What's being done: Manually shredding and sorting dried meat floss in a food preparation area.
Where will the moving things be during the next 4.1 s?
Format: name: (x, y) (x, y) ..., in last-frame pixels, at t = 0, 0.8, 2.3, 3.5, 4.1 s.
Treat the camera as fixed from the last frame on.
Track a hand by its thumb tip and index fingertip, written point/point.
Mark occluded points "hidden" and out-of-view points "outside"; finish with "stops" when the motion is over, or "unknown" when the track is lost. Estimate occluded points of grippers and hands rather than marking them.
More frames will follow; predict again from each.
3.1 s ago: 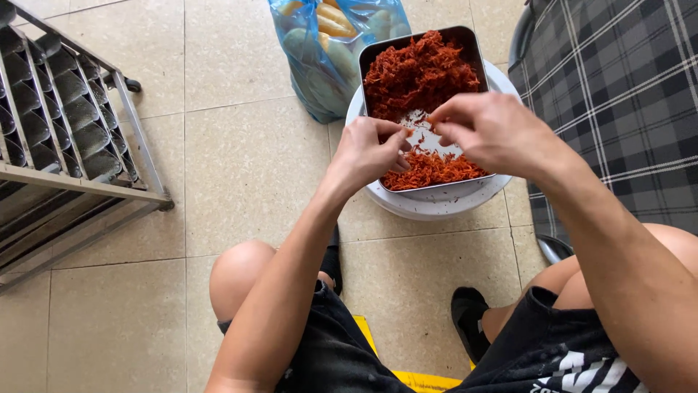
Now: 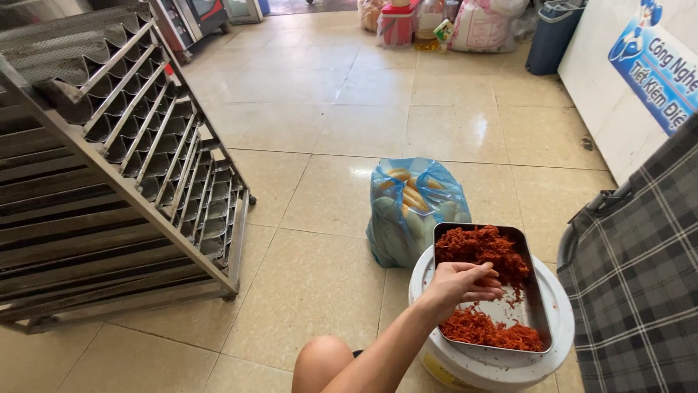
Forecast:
left hand: (487, 264)/(495, 275) (476, 266)/(485, 256) (474, 268)/(484, 268) (482, 292)/(487, 272) (487, 288)/(495, 289)
right hand: (643, 249)/(613, 248) (494, 273)/(499, 270) (492, 280)/(494, 278) (511, 273)/(509, 276) (499, 278)/(497, 283)

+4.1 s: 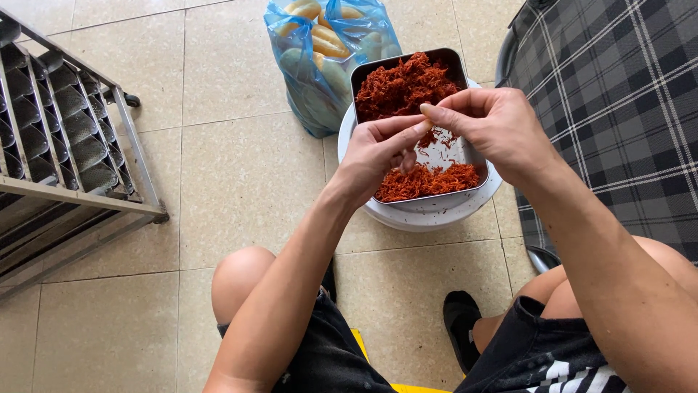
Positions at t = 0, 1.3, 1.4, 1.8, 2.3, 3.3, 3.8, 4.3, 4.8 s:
small piece of red dried meat: hidden hidden hidden hidden hidden hidden (403, 166) (411, 137) (420, 130)
left hand: (420, 127)/(431, 123) (414, 128)/(420, 125) (413, 125)/(421, 126) (413, 127)/(420, 125) (407, 126)/(409, 125) (402, 177)/(398, 173) (405, 170)/(399, 175) (411, 150)/(417, 148) (406, 133)/(416, 138)
right hand: (433, 111)/(432, 116) (428, 113)/(429, 123) (429, 114)/(428, 124) (427, 115)/(428, 125) (459, 93)/(450, 104) (417, 164)/(414, 162) (407, 164)/(413, 161) (418, 140)/(417, 137) (432, 126)/(431, 126)

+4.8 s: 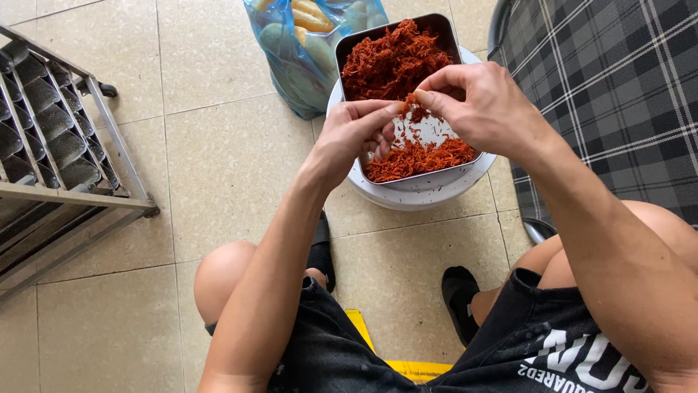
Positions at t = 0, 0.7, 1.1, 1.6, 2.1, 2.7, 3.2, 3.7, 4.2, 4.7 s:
small piece of red dried meat: (410, 102) (407, 105) (405, 96) (408, 98) (408, 99) (404, 99) (405, 100) (397, 101) (400, 99) (404, 87)
left hand: (395, 106)/(406, 110) (401, 111)/(409, 121) (393, 104)/(410, 103) (398, 109)/(411, 107) (398, 105)/(409, 103) (396, 104)/(400, 102) (399, 106)/(406, 104) (392, 103)/(397, 102) (396, 106)/(401, 104) (387, 98)/(394, 94)
right hand: (422, 96)/(422, 97) (408, 98)/(420, 94) (438, 65)/(431, 75) (409, 92)/(412, 96) (409, 93)/(413, 99) (427, 77)/(424, 90) (409, 95)/(415, 97) (430, 66)/(430, 75) (405, 90)/(409, 94) (423, 72)/(416, 87)

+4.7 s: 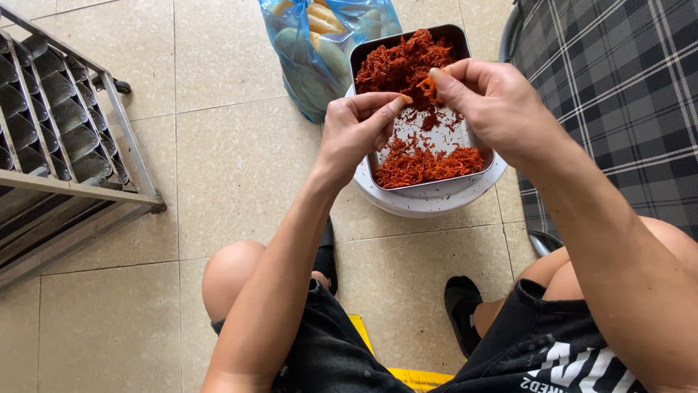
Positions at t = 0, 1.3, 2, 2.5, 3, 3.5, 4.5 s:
left hand: (399, 103)/(406, 99) (408, 109)/(413, 104) (398, 104)/(407, 103) (398, 102)/(405, 103) (410, 113)/(416, 105) (406, 109)/(410, 102) (409, 114)/(414, 106)
right hand: (437, 78)/(429, 94) (435, 78)/(429, 91) (439, 69)/(432, 76) (434, 77)/(430, 86) (423, 86)/(420, 96) (418, 96)/(420, 100) (449, 66)/(447, 66)

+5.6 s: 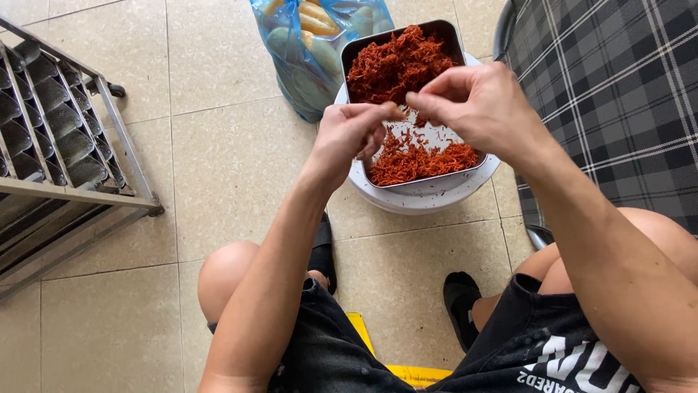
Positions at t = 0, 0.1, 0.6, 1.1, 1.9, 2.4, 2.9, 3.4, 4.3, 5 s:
small piece of red dried meat: hidden hidden hidden (406, 135) (412, 122) (414, 133) (417, 143) hidden hidden hidden
left hand: (389, 106)/(398, 122) (399, 122)/(391, 134) (397, 122)/(390, 136) (400, 141)/(402, 134) (401, 128)/(413, 134) (399, 131)/(410, 139) (410, 146)/(396, 150) (412, 123)/(410, 140) (392, 100)/(411, 101) (407, 145)/(406, 147)
right hand: (415, 102)/(420, 100) (420, 126)/(419, 120) (409, 147)/(410, 131) (413, 138)/(409, 132) (425, 117)/(424, 112) (429, 135)/(447, 124) (427, 136)/(442, 127) (432, 121)/(436, 117) (442, 128)/(433, 124) (463, 118)/(445, 111)

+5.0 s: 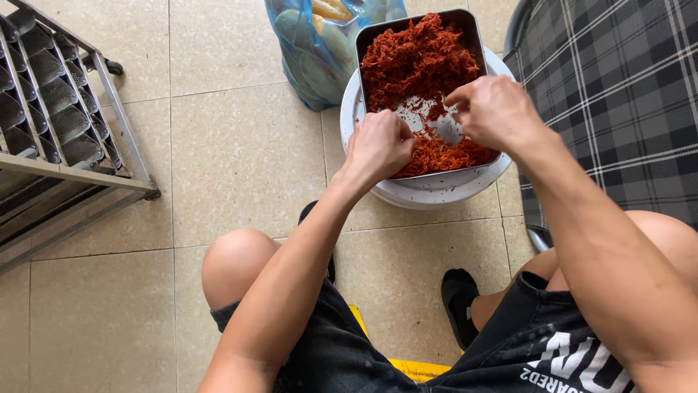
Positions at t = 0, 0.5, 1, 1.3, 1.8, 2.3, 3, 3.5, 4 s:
left hand: (411, 139)/(409, 140) (395, 138)/(416, 122) (389, 114)/(395, 102) (398, 107)/(394, 99) (357, 60)/(409, 61) (366, 55)/(379, 71) (371, 94)/(359, 70) (390, 95)/(380, 68) (332, 55)/(334, 40)
right hand: (467, 114)/(449, 105) (464, 96)/(457, 78) (431, 117)/(417, 103) (431, 143)/(407, 139) (388, 122)/(376, 90) (415, 96)/(425, 97) (511, 157)/(466, 163) unknown

